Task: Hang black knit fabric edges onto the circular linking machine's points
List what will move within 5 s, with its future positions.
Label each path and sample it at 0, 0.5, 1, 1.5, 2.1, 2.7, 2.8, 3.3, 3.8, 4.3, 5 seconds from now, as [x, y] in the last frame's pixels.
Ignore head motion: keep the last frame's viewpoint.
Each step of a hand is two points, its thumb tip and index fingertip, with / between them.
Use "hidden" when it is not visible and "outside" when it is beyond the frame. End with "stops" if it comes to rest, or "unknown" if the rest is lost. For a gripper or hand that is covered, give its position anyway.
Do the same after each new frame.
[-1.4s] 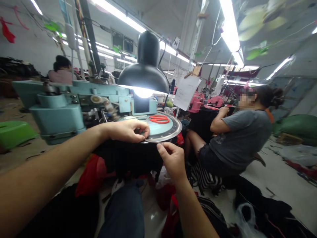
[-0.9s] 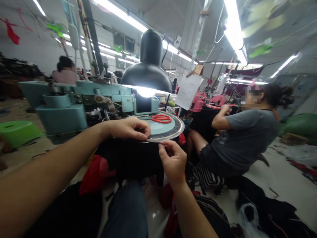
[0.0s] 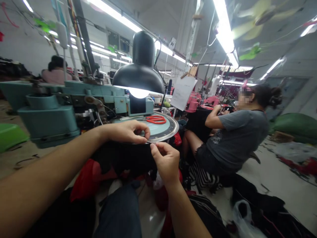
black knit fabric piece: [129, 159] [129, 162] [129, 160] [130, 160] [134, 168] [131, 166] [132, 166] [131, 163] [129, 163] [125, 163] [122, 163]
left hand: [145, 142]/[144, 141] [149, 142]/[146, 142] [150, 141]/[146, 141] [151, 140]/[149, 141] [152, 142]/[152, 145] [154, 138]/[149, 139] [155, 138]/[149, 139] [155, 137]/[149, 138] [152, 140]/[147, 141] [148, 141]/[144, 142] [149, 143]/[145, 141]
right hand: [153, 146]/[151, 146] [154, 146]/[152, 146] [156, 144]/[154, 146] [156, 144]/[153, 146] [156, 143]/[152, 146] [150, 145]/[147, 144] [149, 146]/[147, 145] [153, 145]/[151, 145] [151, 145]/[149, 146] [147, 146]/[145, 148] [148, 144]/[145, 149]

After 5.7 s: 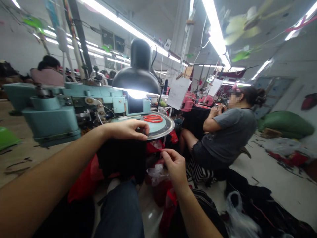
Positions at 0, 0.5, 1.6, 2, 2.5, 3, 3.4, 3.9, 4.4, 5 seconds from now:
black knit fabric piece: [122, 159] [115, 161] stops
black knit fabric piece: hidden [188, 234] [166, 179] [153, 164] [150, 158] [150, 160] [151, 160] [146, 163] stops
right hand: [165, 152]/[162, 153] [202, 206]/[197, 199] [179, 173]/[178, 172] [159, 147]/[156, 144] [151, 143]/[149, 142] [153, 143]/[151, 143] [152, 142]/[151, 143] [146, 143]/[145, 144] stops

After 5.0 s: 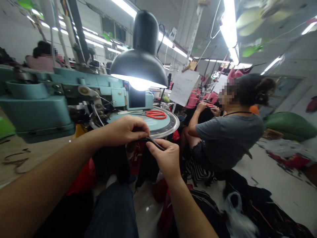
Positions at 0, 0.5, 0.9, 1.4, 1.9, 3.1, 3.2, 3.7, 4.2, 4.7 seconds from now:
black knit fabric piece: [148, 164] [150, 162] [150, 161] [147, 162] [160, 159] [155, 165] [155, 163] [148, 162] [154, 155] [149, 165]
left hand: [148, 136]/[147, 137] [149, 136]/[147, 137] [148, 135]/[146, 136] [145, 136]/[143, 137] [138, 136]/[138, 137] [138, 137]/[137, 137] [139, 137]/[141, 137] [146, 138]/[148, 138] [141, 136]/[144, 139] [144, 137]/[144, 137]
right hand: [148, 143]/[147, 143] [154, 143]/[153, 145] [159, 140]/[157, 144] [156, 142]/[153, 144] [176, 150]/[176, 150] [170, 142]/[170, 142] [174, 143]/[174, 142] [160, 145]/[156, 145] [174, 140]/[174, 140] [164, 148]/[162, 145]

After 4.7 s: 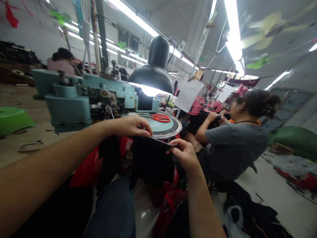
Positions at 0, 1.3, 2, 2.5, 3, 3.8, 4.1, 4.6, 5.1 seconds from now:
black knit fabric piece: [152, 161] [149, 156] [146, 156] [145, 155] [142, 155] [138, 155] [136, 156] [136, 156] [133, 159]
left hand: [149, 135]/[149, 136] [152, 136]/[152, 137] [154, 136]/[155, 137] [155, 136]/[155, 137] [153, 135]/[155, 136] [153, 136]/[155, 136] [152, 136]/[154, 136] [155, 137]/[152, 138] [156, 136]/[151, 137]
right hand: [166, 147]/[165, 144] [166, 140]/[165, 139] [165, 140]/[163, 141] [164, 139]/[162, 141] [164, 140]/[162, 141] [161, 140]/[160, 142] [158, 140]/[156, 141] [158, 145]/[157, 144] [151, 141]/[149, 140]

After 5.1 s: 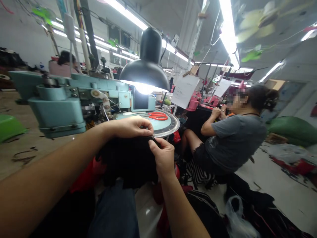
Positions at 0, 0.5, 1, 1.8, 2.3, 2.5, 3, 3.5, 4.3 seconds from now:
black knit fabric piece: [131, 161] [137, 158] [136, 155] [136, 154] [135, 159] [135, 157] stops
right hand: [149, 141]/[147, 140] [151, 140]/[150, 140] [154, 139]/[153, 138] [157, 137]/[154, 140] [151, 140]/[150, 139] [151, 140]/[151, 140] [151, 140]/[151, 140] [152, 140]/[151, 139] [155, 139]/[153, 141]

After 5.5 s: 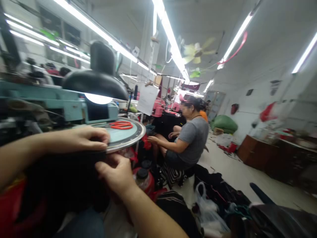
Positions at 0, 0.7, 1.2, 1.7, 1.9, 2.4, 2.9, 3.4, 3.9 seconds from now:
black knit fabric piece: [72, 182] [53, 189] [63, 185] [102, 176] stops
black knit fabric piece: hidden hidden hidden outside outside [178, 218] [146, 214] [118, 178] [109, 175]
left hand: [110, 144]/[102, 148] [108, 147]/[106, 149] [109, 146]/[106, 147] [116, 203]/[123, 201] [151, 215]/[156, 201] [165, 193]/[171, 195] [133, 181]/[133, 183] [119, 148]/[118, 150] [115, 147]/[114, 151]
right hand: [101, 164]/[101, 159] [103, 156]/[104, 158] [128, 160]/[127, 159] [183, 208]/[179, 207] [175, 208]/[171, 211] [195, 204]/[189, 204] [158, 190]/[157, 193] [117, 154]/[115, 153] [112, 156]/[112, 158]

